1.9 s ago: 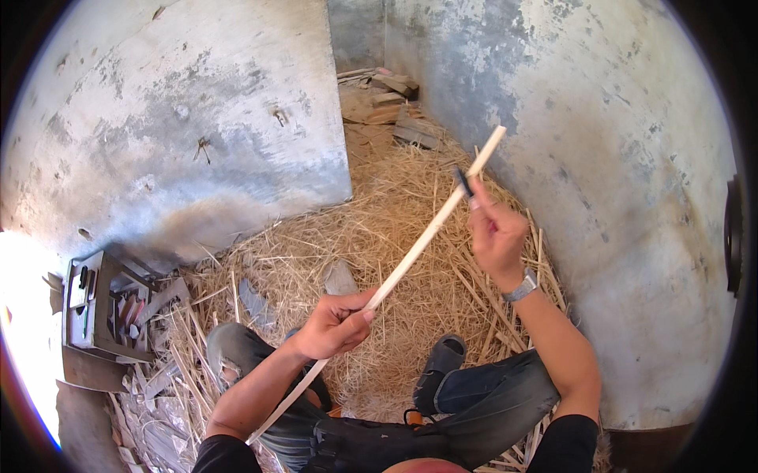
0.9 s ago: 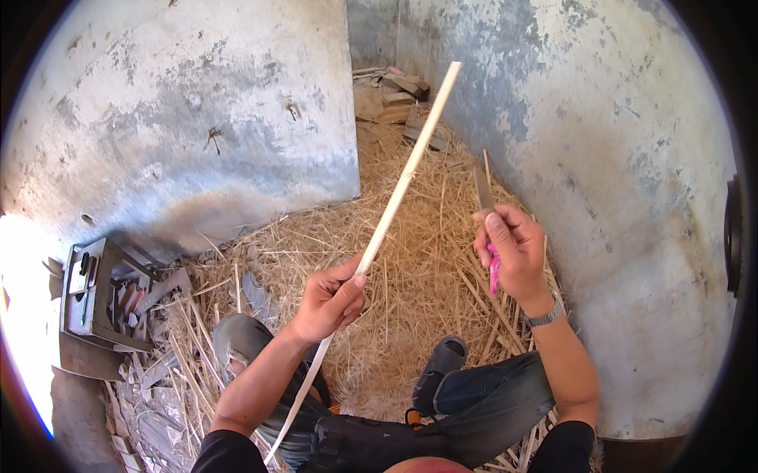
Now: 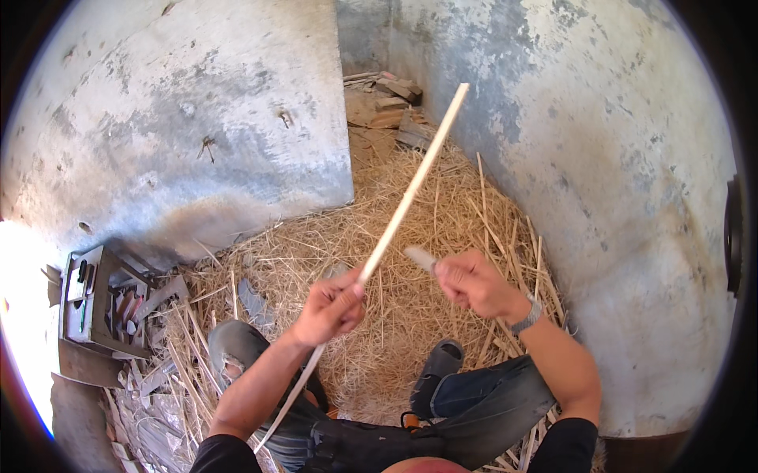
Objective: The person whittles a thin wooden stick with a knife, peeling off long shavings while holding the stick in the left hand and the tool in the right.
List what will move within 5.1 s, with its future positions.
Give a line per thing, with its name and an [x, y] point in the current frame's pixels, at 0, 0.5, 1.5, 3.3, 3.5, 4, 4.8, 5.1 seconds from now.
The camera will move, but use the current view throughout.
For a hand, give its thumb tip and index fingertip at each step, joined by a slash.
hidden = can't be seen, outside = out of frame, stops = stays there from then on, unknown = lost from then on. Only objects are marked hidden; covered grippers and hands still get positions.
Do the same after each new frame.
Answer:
long thin wooden stick: [368, 271] [387, 285] [384, 288] [387, 284] [385, 282] stops
pink-handled knife: [437, 268] [459, 221] [451, 230] [444, 231] [444, 242] [434, 242] [416, 247] [418, 263]
left hand: [361, 293]/[380, 268] [380, 302]/[395, 277] [373, 306]/[390, 283] [383, 301]/[396, 275] [376, 303]/[393, 278] [374, 297]/[391, 274] [380, 295]/[395, 271] [372, 301]/[391, 276]
right hand: [447, 254]/[460, 288] [469, 219]/[471, 248] [454, 229]/[465, 263] [453, 229]/[456, 257] [448, 228]/[459, 268] [438, 239]/[453, 275] [424, 254]/[429, 275] [423, 268]/[436, 299]

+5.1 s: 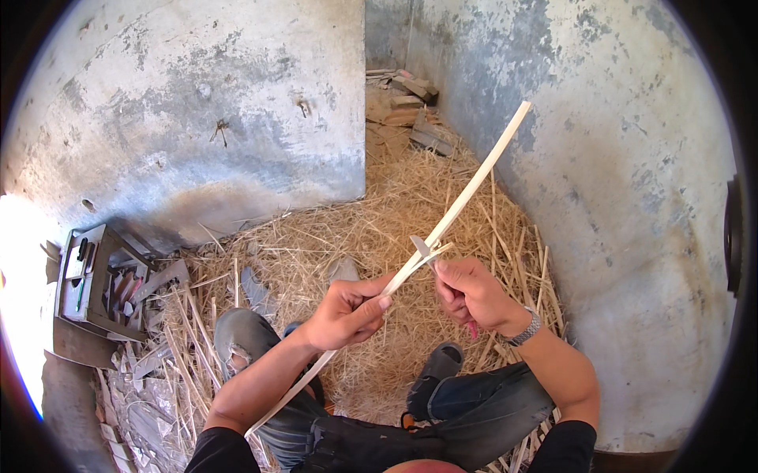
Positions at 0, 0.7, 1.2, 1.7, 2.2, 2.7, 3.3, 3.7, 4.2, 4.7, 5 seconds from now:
long thin wooden stick: [398, 279] [392, 281] [404, 273] [407, 275] [399, 273] [391, 267] [389, 278] [385, 260] [388, 273] [387, 268] [329, 225]
pink-handled knife: [435, 265] [407, 272] [447, 231] [439, 245] [421, 252] [425, 252] [428, 286] [459, 241] [433, 256] [426, 259] [421, 303]
long thin wood shaving: [439, 251] [428, 242] [468, 198] [470, 210] [458, 211] [440, 205] [434, 222] [449, 210] [457, 228] [464, 246] [423, 292]
left hand: [387, 300]/[406, 276] [390, 287]/[408, 267] [395, 299]/[411, 275] [397, 292]/[414, 275] [392, 287]/[409, 274] [385, 278]/[403, 271] [382, 281]/[405, 274] [388, 272]/[395, 246] [394, 280]/[399, 255] [386, 270]/[396, 267] [332, 226]/[342, 226]
right hand: [439, 270]/[450, 302] [414, 280]/[418, 305] [454, 236]/[455, 267] [445, 252]/[448, 281] [428, 259]/[434, 284] [428, 245]/[433, 279] [427, 253]/[437, 290] [452, 228]/[449, 249] [430, 251]/[432, 234] [426, 265]/[424, 261] [422, 297]/[429, 301]

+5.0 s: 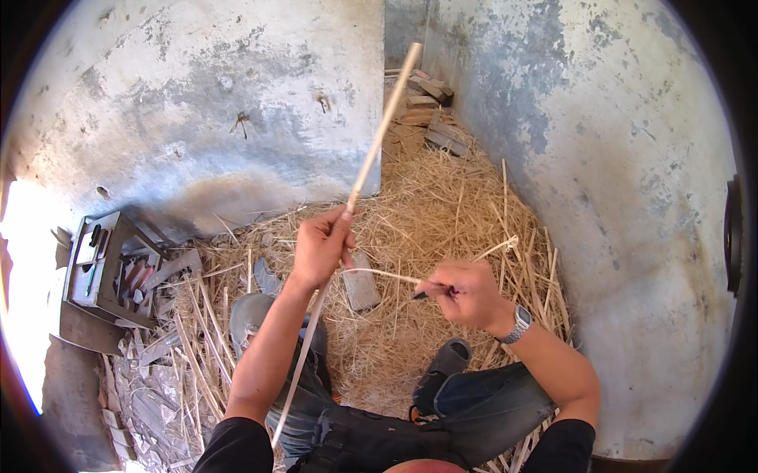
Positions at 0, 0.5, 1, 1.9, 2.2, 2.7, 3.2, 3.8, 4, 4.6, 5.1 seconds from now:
long thin wooden stick: [347, 215] [176, 229] [121, 215] [270, 154] [334, 111] [339, 142] [385, 198] [399, 270] [391, 272] [379, 282] [383, 288]
pink-handled knife: [434, 292] [537, 285] [549, 249] [463, 261] [391, 288] [372, 242] [512, 220] [413, 279] [417, 267] [411, 264] [569, 199]
long thin wood shaving: [436, 281] [478, 310] [521, 255] hidden hidden hidden hidden hidden hidden hidden hidden
left hand: [350, 216]/[359, 217] [152, 190]/[163, 196] [80, 207]/[89, 207] [281, 165]/[268, 135] [339, 194]/[333, 170] [338, 171]/[334, 141] [382, 205]/[392, 202] [391, 280]/[408, 273] [389, 277]/[407, 266] [379, 282]/[398, 270] [365, 304]/[388, 298]
right hand: [435, 286]/[441, 290] [514, 304]/[533, 302] [542, 257]/[550, 260] [454, 342]/[463, 210] [376, 420]/[357, 226] [367, 324]/[368, 192] [520, 213]/[493, 226] [411, 283]/[429, 286] [413, 269]/[432, 271] [405, 266]/[422, 263] [569, 200]/[567, 210]

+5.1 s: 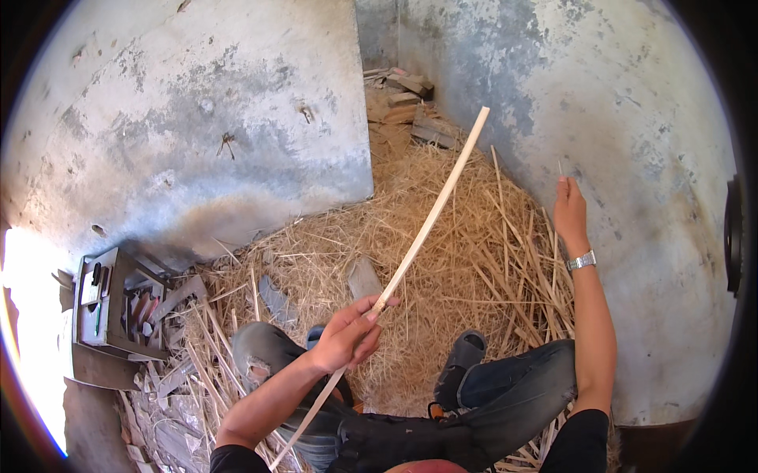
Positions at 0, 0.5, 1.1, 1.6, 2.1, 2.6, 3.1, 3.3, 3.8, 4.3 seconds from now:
long thin wooden stick: [388, 292] [389, 285] [388, 294] [386, 301] [426, 311] [396, 290] [407, 323] [390, 310] [417, 307] [431, 306]
pink-handled knife: [561, 176] [441, 256] [404, 285] [445, 235] [535, 194] [414, 291] [533, 177] [534, 182] [514, 212] [544, 198]
left hand: [373, 310]/[395, 301] [387, 294]/[398, 275] [384, 307]/[397, 283] [378, 312]/[394, 291] [401, 329]/[420, 322] [399, 293]/[410, 279] [397, 337]/[411, 319] [385, 318]/[402, 305] [411, 316]/[429, 297] [402, 344]/[418, 313]
right hand: [562, 178]/[561, 187] [440, 259]/[453, 269] [414, 275]/[432, 280] [444, 240]/[439, 233] [515, 183]/[507, 197] [417, 295]/[433, 297] [532, 179]/[529, 195] [536, 183]/[535, 206] [492, 208]/[493, 217] [534, 185]/[523, 182]

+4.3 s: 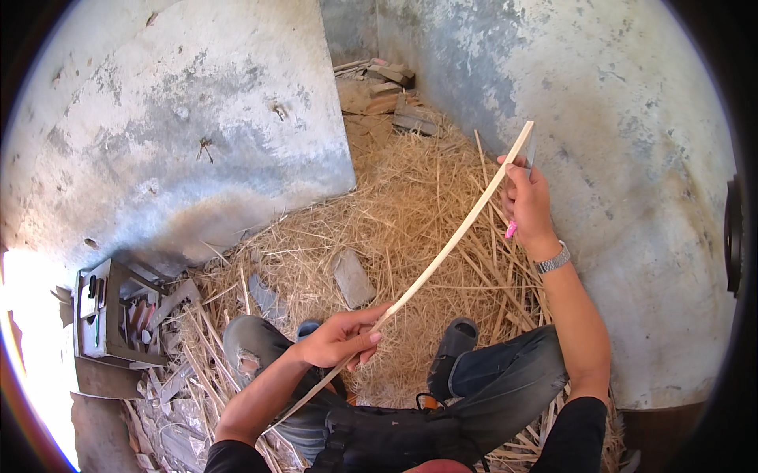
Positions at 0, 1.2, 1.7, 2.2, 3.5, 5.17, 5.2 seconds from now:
long thin wooden stick: [406, 297] [379, 273] [375, 270] [375, 265] [348, 256] [374, 303] [374, 303]
pink-handled knife: [523, 180] [397, 254] [426, 196] [390, 251] [401, 296] [493, 144] [500, 149]
left hand: [379, 336]/[396, 304] [365, 298]/[379, 268] [358, 300]/[374, 270] [361, 289]/[375, 261] [353, 273]/[348, 240] [370, 323]/[382, 286] [368, 326]/[381, 290]
right hand: [511, 166]/[500, 164] [410, 256]/[412, 261] [430, 208]/[435, 226] [399, 256]/[407, 259] [400, 310]/[397, 304] [499, 148]/[506, 170] [505, 146]/[511, 167]

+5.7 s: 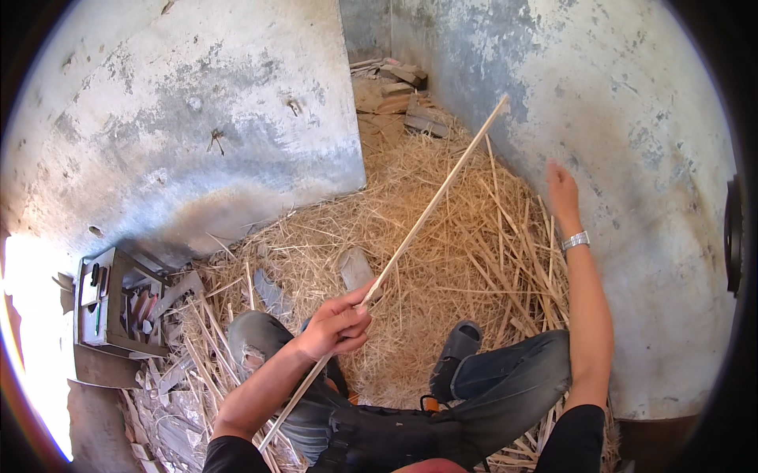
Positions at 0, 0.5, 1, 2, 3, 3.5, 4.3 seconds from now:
long thin wooden stick: [377, 285] [408, 274] [401, 270] [382, 274] [406, 282] [393, 272] [387, 276]
pink-handled knife: [501, 174] [486, 202] [443, 213] hidden [505, 161] [423, 234] [399, 254]
left hand: [364, 312]/[381, 283] [391, 290]/[416, 278] [400, 288]/[409, 260] [360, 309]/[378, 279] [393, 304]/[411, 272] [386, 287]/[402, 256] [381, 282]/[400, 258]
right hand: [549, 162]/[547, 177] [460, 193]/[468, 187] [450, 220]/[453, 235] [537, 177]/[539, 193] [512, 164]/[508, 183] [434, 238]/[442, 255] [407, 256]/[418, 270]

